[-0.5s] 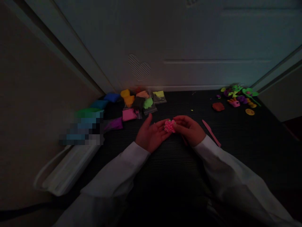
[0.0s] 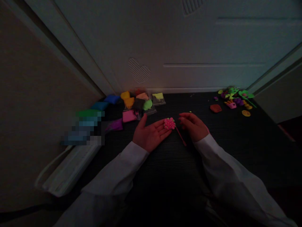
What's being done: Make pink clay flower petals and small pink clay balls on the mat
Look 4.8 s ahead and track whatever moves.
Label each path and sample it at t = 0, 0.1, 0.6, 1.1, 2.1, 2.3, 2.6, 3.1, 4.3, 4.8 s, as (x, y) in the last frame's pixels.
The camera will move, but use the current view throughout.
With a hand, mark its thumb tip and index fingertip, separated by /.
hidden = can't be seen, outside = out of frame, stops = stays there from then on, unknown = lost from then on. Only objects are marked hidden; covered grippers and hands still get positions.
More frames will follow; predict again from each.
pink clay flower: (170, 124) (169, 123) (170, 123) (172, 124) (183, 116) (184, 117) (184, 120) (184, 120) hidden hidden
left hand: (148, 115)/(168, 119) (147, 115)/(168, 118) (146, 114)/(168, 118) (148, 115)/(169, 119) (142, 112)/(151, 110) (148, 117)/(148, 111) (156, 129)/(158, 124) (160, 127)/(157, 127) (135, 116)/(137, 114) (136, 117)/(136, 115)
right hand: (181, 118)/(180, 115) (183, 117)/(181, 115) (179, 121)/(178, 116) (172, 129)/(174, 116) (183, 118)/(186, 108) (183, 119)/(186, 110) (183, 121)/(186, 112) (188, 117)/(189, 111) (168, 123)/(165, 120) (166, 125)/(163, 122)

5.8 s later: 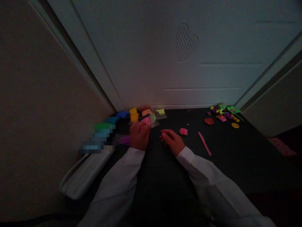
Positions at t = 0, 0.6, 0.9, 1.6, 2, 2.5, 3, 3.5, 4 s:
bag of pink clay: (147, 122) (166, 124) (159, 125) (159, 126) (158, 126) stops
left hand: (148, 129)/(150, 127) (157, 134)/(158, 128) (162, 135)/(163, 132) (162, 134)/(163, 132) (161, 134)/(162, 133) stops
right hand: (163, 135)/(161, 132) (169, 129)/(168, 129) (166, 134)/(164, 134) (163, 137)/(163, 137) (163, 137)/(163, 133) (162, 140)/(162, 133) stops

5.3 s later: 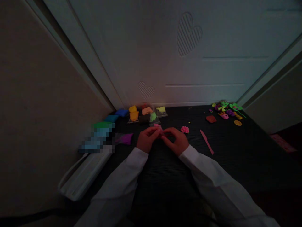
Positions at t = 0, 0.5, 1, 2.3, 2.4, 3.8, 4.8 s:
left hand: (160, 131)/(161, 130) (159, 131)/(160, 130) (161, 133)/(161, 130) (162, 134)/(162, 130) (162, 135)/(162, 130) (162, 135)/(162, 134) (165, 135)/(165, 135)

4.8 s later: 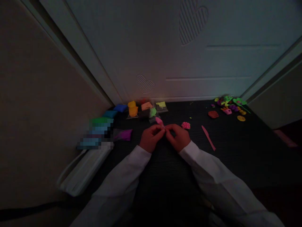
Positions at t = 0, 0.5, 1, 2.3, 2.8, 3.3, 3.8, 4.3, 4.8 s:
bag of pink clay: (159, 122) (161, 123) (165, 127) (166, 130) (161, 128) (165, 126) (169, 124) (170, 120) (169, 118)
left hand: (165, 132)/(165, 131) (167, 134)/(166, 135) (159, 130)/(162, 130) (160, 133)/(165, 134) (157, 134)/(161, 135) (149, 125)/(155, 130) (138, 136)/(136, 129) (137, 138)/(136, 133) (135, 133)/(130, 123)
right hand: (167, 132)/(164, 130) (170, 128)/(170, 127) (175, 124)/(177, 125) unknown

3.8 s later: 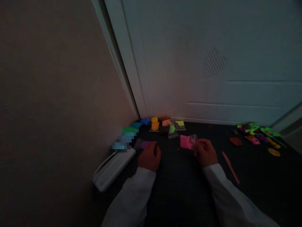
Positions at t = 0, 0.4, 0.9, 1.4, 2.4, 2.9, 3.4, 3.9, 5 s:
bag of purple clay: (145, 144) (145, 144) (145, 144) (147, 136) (189, 142) (183, 146) (184, 147) (183, 146) (183, 145)
left hand: (159, 148)/(158, 142) (157, 150)/(156, 145) (156, 145)/(153, 135) (152, 142)/(154, 140) (179, 146)/(184, 142) (179, 145)/(183, 145) (179, 145)/(184, 147) (178, 142)/(181, 148) (183, 143)/(187, 143)
right hand: (196, 142)/(197, 142) (192, 146)/(189, 142) (189, 148)/(186, 139) (189, 149)/(186, 142) (190, 151)/(186, 151) (186, 155)/(186, 160) (185, 154)/(184, 156) (182, 154)/(183, 154) (190, 150)/(189, 144)

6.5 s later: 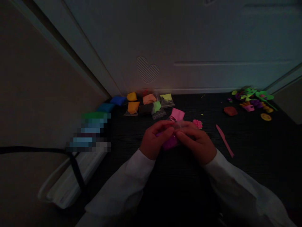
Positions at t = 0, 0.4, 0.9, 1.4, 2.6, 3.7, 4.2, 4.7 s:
left hand: (172, 130)/(174, 125) (175, 132)/(175, 124) (177, 135)/(177, 128) (177, 134)/(177, 129) (174, 132)/(174, 129) (169, 127)/(169, 126) (167, 126)/(167, 125) (167, 126)/(165, 122)
right hand: (178, 136)/(172, 135) (182, 130)/(185, 125) (185, 128)/(182, 127) (183, 127)/(187, 132) (180, 131)/(178, 130) (183, 130)/(182, 130) (183, 129)/(184, 130) (177, 134)/(175, 135)

